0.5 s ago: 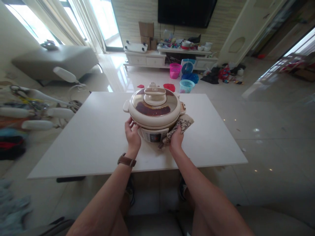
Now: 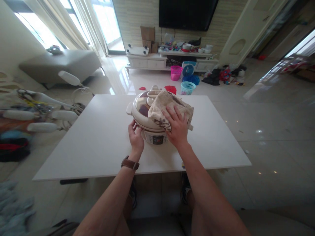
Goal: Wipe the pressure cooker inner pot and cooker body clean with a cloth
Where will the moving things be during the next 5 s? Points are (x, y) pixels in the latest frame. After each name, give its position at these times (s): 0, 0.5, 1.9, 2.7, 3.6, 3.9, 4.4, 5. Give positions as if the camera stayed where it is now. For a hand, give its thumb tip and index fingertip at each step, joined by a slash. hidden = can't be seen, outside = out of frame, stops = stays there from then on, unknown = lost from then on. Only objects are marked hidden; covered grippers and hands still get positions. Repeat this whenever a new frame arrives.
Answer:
beige patterned cloth: (169, 109) (166, 112) (180, 133) (190, 130) (185, 135) (184, 136) (190, 131) (183, 136)
right hand: (163, 124)/(162, 110) (161, 126)/(159, 114) (178, 132)/(175, 133) (188, 130)/(186, 128) (183, 134)/(181, 132) (182, 135)/(180, 132) (186, 132)/(185, 128) (181, 134)/(179, 132)

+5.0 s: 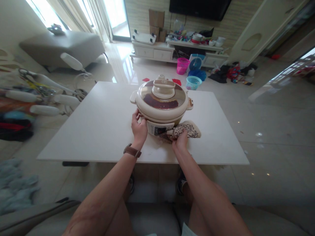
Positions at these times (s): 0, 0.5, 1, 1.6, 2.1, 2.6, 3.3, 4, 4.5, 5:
beige patterned cloth: (185, 130) (193, 124) (189, 128) (185, 128) (179, 131) (171, 135) (155, 98) (147, 87) (143, 95) (152, 102)
left hand: (145, 118)/(140, 108) (145, 117)/(140, 108) (145, 117)/(140, 108) (145, 119)/(141, 109) (147, 120)/(150, 123) (163, 130)/(168, 127) (156, 113)/(161, 100) (141, 92)/(140, 86) (152, 104)/(152, 91) (161, 117)/(162, 104)
right hand: (183, 128)/(180, 126) (190, 125)/(188, 122) (187, 127)/(184, 124) (183, 127)/(180, 125) unknown

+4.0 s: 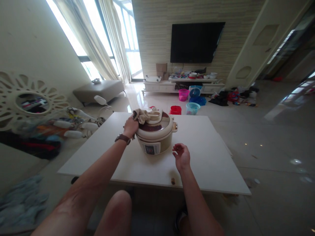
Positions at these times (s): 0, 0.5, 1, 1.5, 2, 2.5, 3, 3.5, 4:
beige patterned cloth: (143, 117) (139, 122) (144, 127) (138, 127) (142, 125) (146, 127) (139, 134) (133, 134) (138, 144)
cream and brown pressure cooker: (155, 132) (155, 132) (155, 132) (155, 132) (161, 133) stops
left hand: (138, 120)/(138, 116) (145, 129)/(146, 119) (150, 139)/(151, 129) (142, 137)/(140, 128) (146, 134)/(145, 127) (146, 133)/(147, 126) (144, 141)/(142, 136) (139, 135)/(139, 134) (144, 146)/(142, 144)
right hand: (180, 144)/(178, 145) (178, 144)/(176, 146) (177, 135)/(177, 133) (177, 135)/(178, 135) (182, 133)/(182, 137) (185, 139)/(184, 138) (183, 136)/(184, 132) (181, 137)/(185, 132) (180, 137)/(185, 132)

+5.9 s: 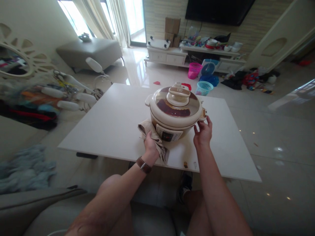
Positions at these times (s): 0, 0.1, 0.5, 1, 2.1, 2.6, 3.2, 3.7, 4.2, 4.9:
beige patterned cloth: hidden (146, 127) (144, 114) (154, 111) (145, 118) stops

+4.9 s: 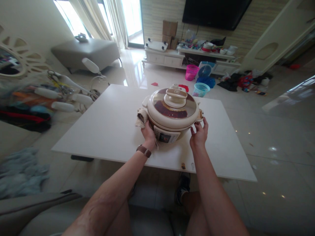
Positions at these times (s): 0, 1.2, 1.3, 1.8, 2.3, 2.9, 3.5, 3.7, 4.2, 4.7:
beige patterned cloth: (142, 119) (154, 115) (162, 118) (148, 101) (166, 118) (141, 108) (163, 122) (154, 114) (147, 126) (149, 126)
left hand: (148, 119)/(148, 117) (166, 127)/(160, 120) (175, 135)/(171, 126) (153, 108)/(148, 102) (178, 137)/(178, 127) (147, 114)/(144, 110) (170, 136)/(171, 124) (162, 124)/(152, 113) (155, 131)/(153, 127) (155, 130)/(155, 126)
right hand: (196, 126)/(203, 118) (196, 125)/(203, 118) (196, 125)/(203, 118) (196, 125)/(203, 118) (195, 126)/(203, 118) (195, 125)/(203, 119) (195, 126)/(203, 119) (195, 126)/(203, 118) (195, 125)/(203, 118) (203, 119)/(203, 120)

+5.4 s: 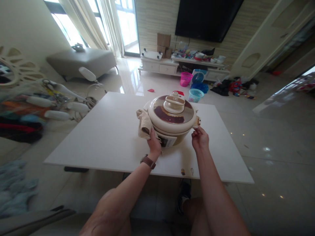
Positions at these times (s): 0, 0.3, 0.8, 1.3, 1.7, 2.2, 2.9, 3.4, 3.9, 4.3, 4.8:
beige patterned cloth: (145, 125) (143, 119) (153, 136) (147, 126) (146, 127) (149, 130) (146, 123) (155, 113) (161, 117) (166, 120) (146, 129)
left hand: (151, 127)/(149, 123) (147, 121)/(146, 117) (161, 140)/(158, 136) (153, 130)/(152, 126) (152, 130)/(150, 126) (157, 135)/(156, 131) (153, 127)/(150, 122) (163, 122)/(160, 116) unknown
right hand: (197, 124)/(199, 127) (195, 129)/(198, 131) (196, 132)/(200, 126) (192, 137)/(197, 132) (193, 132)/(193, 132) (193, 128)/(189, 132) (180, 130)/(179, 136) (188, 130)/(184, 137) (191, 133)/(189, 136) (190, 132)/(188, 135) (194, 131)/(190, 134)

